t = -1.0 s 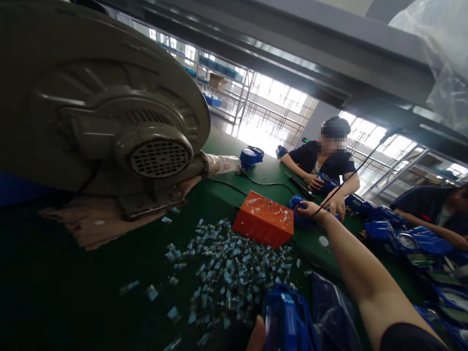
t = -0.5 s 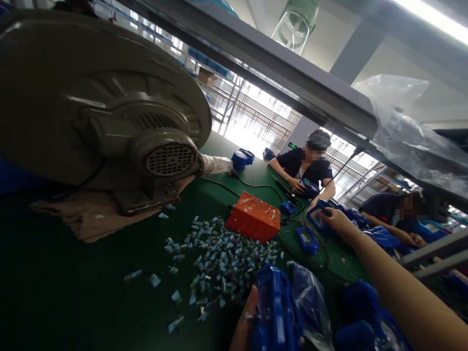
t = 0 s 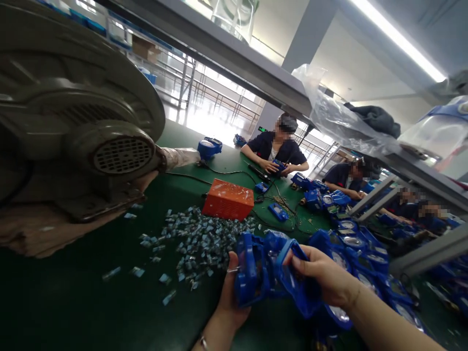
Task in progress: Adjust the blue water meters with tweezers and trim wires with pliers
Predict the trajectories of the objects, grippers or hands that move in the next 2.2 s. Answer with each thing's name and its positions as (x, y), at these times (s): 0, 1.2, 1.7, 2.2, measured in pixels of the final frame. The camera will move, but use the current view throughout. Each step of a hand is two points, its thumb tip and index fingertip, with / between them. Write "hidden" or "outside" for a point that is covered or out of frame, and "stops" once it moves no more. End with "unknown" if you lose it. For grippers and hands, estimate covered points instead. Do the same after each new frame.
stack of blue plastic meter covers: (256, 267) (240, 267) (235, 266) (241, 270)
blue plastic meter cover: (296, 277) (269, 255) (270, 252) (266, 250)
left hand: (242, 251)/(259, 253) (228, 250)/(247, 247) (222, 253)/(246, 243) (229, 251)/(250, 246)
right hand: (291, 264)/(286, 266) (271, 242)/(272, 225) (274, 248)/(272, 229) (272, 240)/(275, 222)

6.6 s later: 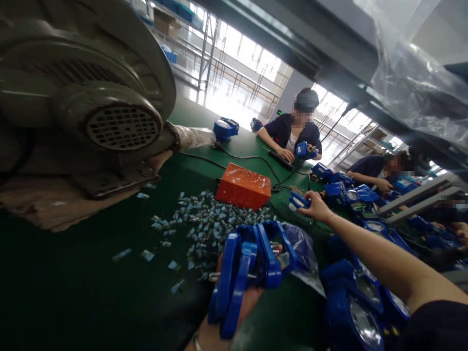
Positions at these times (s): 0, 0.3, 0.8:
blue plastic meter cover: (299, 202) (357, 222) outside
right hand: (301, 203)/(305, 198) (354, 249)/(372, 226) outside

